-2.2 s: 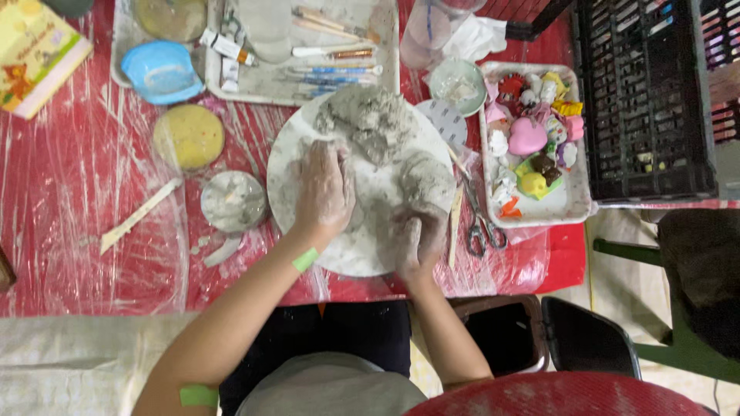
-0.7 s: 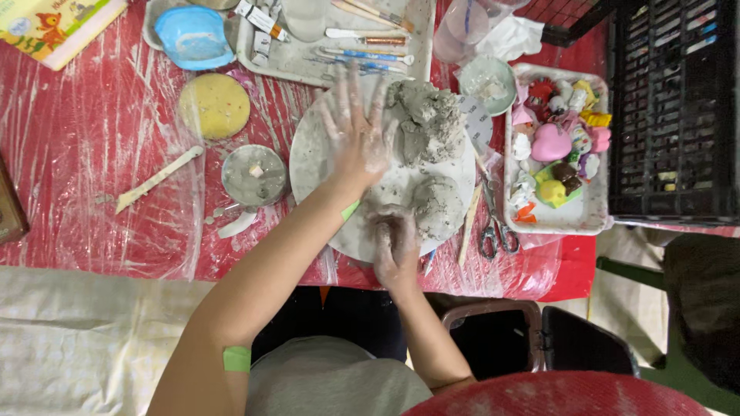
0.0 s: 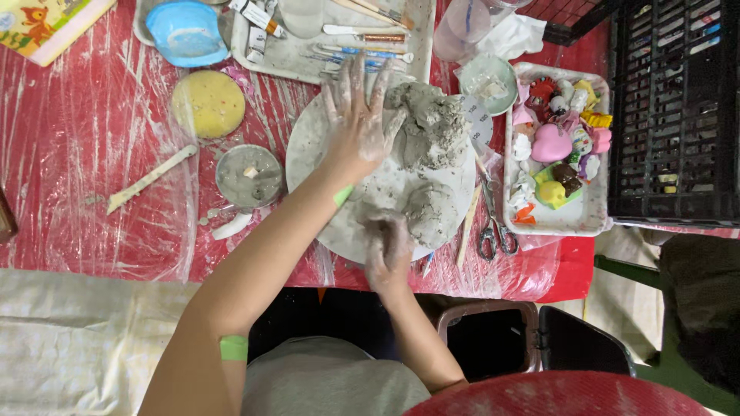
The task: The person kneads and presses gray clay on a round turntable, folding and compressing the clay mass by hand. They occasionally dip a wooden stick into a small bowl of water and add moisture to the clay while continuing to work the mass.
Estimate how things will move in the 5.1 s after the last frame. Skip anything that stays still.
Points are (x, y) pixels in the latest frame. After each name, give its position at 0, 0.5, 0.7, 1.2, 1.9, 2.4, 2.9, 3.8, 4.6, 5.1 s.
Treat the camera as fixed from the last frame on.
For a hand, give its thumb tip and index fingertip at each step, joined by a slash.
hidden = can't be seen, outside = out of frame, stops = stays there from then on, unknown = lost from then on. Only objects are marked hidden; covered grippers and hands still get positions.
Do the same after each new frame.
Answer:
flattened piece of gray clay: (363, 213) (358, 198) (359, 199) (364, 205) (375, 207) (385, 216) (394, 220) (375, 207) stops
left hand: (404, 108)/(386, 55) (341, 196)/(338, 166) (351, 214)/(352, 174) (355, 219)/(352, 197) (354, 219)/(349, 198) (414, 183)/(435, 157) (405, 195)/(429, 167) (359, 247)/(364, 183) (364, 251)/(361, 187) (361, 253)/(349, 180)
right hand: (378, 230)/(375, 215) (374, 212)/(384, 182) (354, 226)/(362, 181) (364, 226)/(371, 214) (441, 220)/(420, 210) (487, 211)/(481, 201) (478, 211)/(475, 203) (388, 227)/(394, 179) (375, 200)/(388, 181) (383, 238)/(393, 165)

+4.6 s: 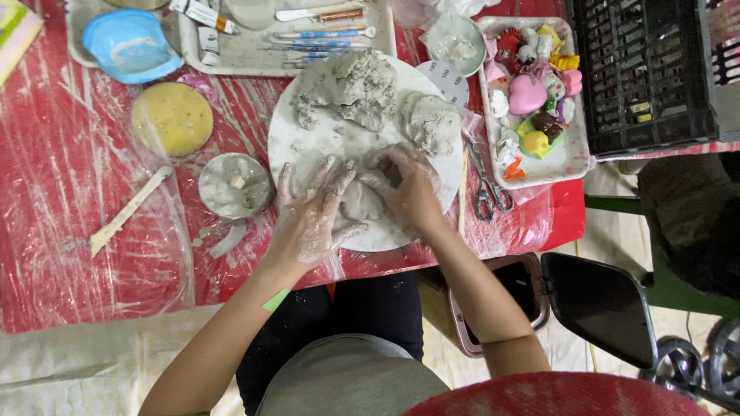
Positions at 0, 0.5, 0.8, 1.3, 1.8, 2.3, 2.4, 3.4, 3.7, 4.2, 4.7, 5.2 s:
left hand: (365, 231)/(350, 168) (362, 234)/(336, 163) (368, 236)/(342, 169) (364, 239)/(339, 175) (361, 239)/(362, 185) (360, 243)/(357, 183) (361, 241)/(351, 175) (361, 240)/(348, 174) (360, 237)/(341, 169) (360, 238)/(357, 183) (362, 234)/(360, 185) (364, 233)/(354, 174)
right hand: (365, 180)/(373, 157) (380, 215)/(376, 140) (367, 208)/(385, 150) (367, 190)/(391, 134) (388, 219)/(397, 144) (370, 188)/(402, 152) (372, 185)/(404, 151) (368, 176)/(380, 152) (368, 221)/(373, 158) (371, 180)/(378, 162) (376, 170)/(378, 160) (384, 193)/(377, 161)

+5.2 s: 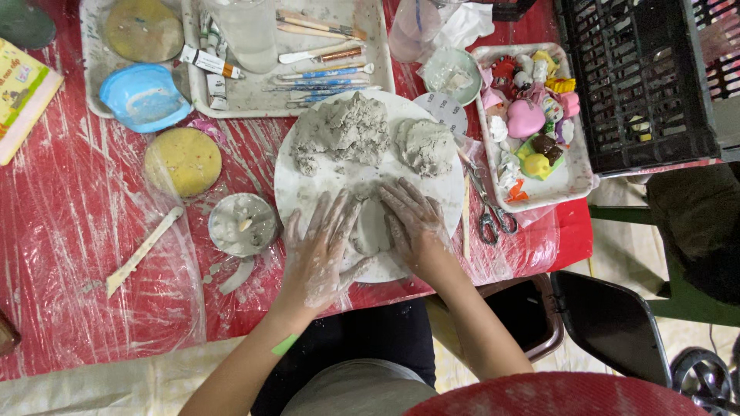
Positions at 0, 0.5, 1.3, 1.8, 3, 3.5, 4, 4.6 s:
flattened piece of gray clay: (371, 225) (368, 223) (375, 222) (329, 207) (374, 221) (373, 219) (369, 220) (360, 218)
left hand: (371, 261)/(358, 205) (376, 251)/(368, 199) (350, 233)/(356, 211) (316, 232)/(288, 191) (366, 256)/(365, 216) (374, 249)/(361, 222) (352, 217)/(353, 183) (351, 207)/(353, 193)
right hand: (388, 222)/(380, 191) (383, 223)/(381, 196) (379, 206)/(380, 182) (330, 197)/(311, 167) (389, 218)/(388, 197) (383, 233)/(381, 208) (388, 224)/(382, 169) (374, 211)/(380, 181)

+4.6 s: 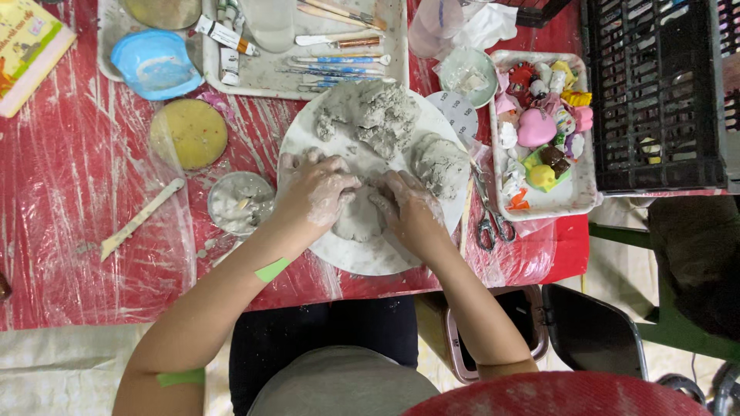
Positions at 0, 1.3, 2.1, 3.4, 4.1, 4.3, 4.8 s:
flattened piece of gray clay: (360, 211) (372, 216) (379, 216) (371, 219) (371, 225) (372, 228) (380, 219)
left hand: (352, 200)/(356, 186) (353, 243)/(359, 195) (357, 249)/(358, 201) (363, 261)/(358, 186) (370, 267)/(369, 197) (372, 270)/(369, 201) (415, 176)/(442, 153)
right hand: (375, 206)/(383, 177) (376, 210)/(408, 169) (386, 231)/(405, 163) (364, 199)/(388, 170) (394, 218)/(383, 200) (390, 220)/(380, 204) (478, 191)/(483, 177)

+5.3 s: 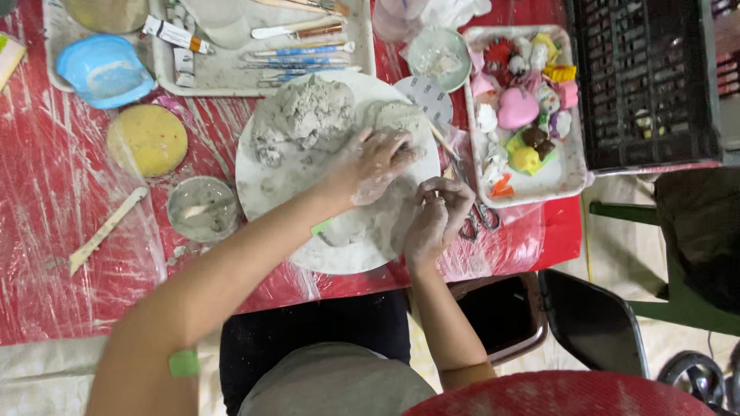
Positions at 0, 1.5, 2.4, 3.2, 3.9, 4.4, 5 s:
flattened piece of gray clay: (350, 214) (378, 214) (371, 213) (321, 199) stops
small metal bowl of clay slip: (203, 209) (203, 209) (203, 209) (225, 192) (231, 193) (224, 193) (220, 192)
short wooden stick: (197, 210) (197, 210) (197, 210) (198, 188) (205, 158) (212, 164) (209, 184)
left hand: (390, 173)/(418, 146) (387, 174)/(372, 138) (388, 154)/(401, 118) (266, 215)/(189, 163) (267, 219)/(201, 165) (266, 215)/(186, 160) (264, 211)/(193, 159)
right hand: (439, 200)/(450, 185) (431, 197)/(440, 188) (428, 196)/(434, 187) (241, 184)/(236, 173) (241, 135)/(245, 153) (258, 158)/(245, 156) (268, 180)/(258, 175)

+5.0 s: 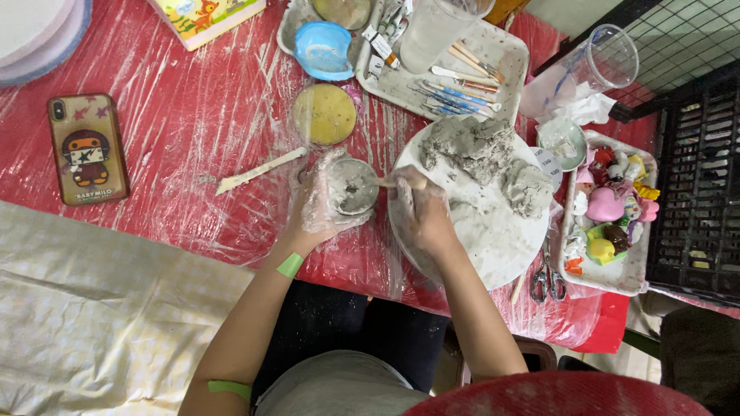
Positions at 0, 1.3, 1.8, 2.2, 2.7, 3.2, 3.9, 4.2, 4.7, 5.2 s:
flattened piece of gray clay: (461, 225) (461, 225) (461, 225) (455, 248) (440, 242) (441, 242) (463, 220) (463, 220) hidden hidden
short wooden stick: (393, 183) (386, 182) (500, 233) (485, 260) (485, 256) (510, 259) (378, 177) (372, 197) (381, 182) (379, 190)
left hand: (370, 216)/(339, 151) (371, 215)/(339, 148) (385, 212)/(367, 163) (442, 259)/(455, 228) (437, 254)/(444, 241) (439, 256)/(449, 215) (355, 224)/(317, 165) (356, 224)/(322, 167) (361, 222)/(325, 167) (363, 217)/(329, 166)
right hand: (399, 193)/(390, 186) (408, 170)/(393, 176) (526, 242)/(507, 232) (490, 278)/(488, 266) (485, 274)/(479, 252) (510, 264)/(509, 262) (396, 184)/(394, 174) (396, 215)/(387, 197) (405, 195)/(406, 184) (409, 198)/(392, 175)

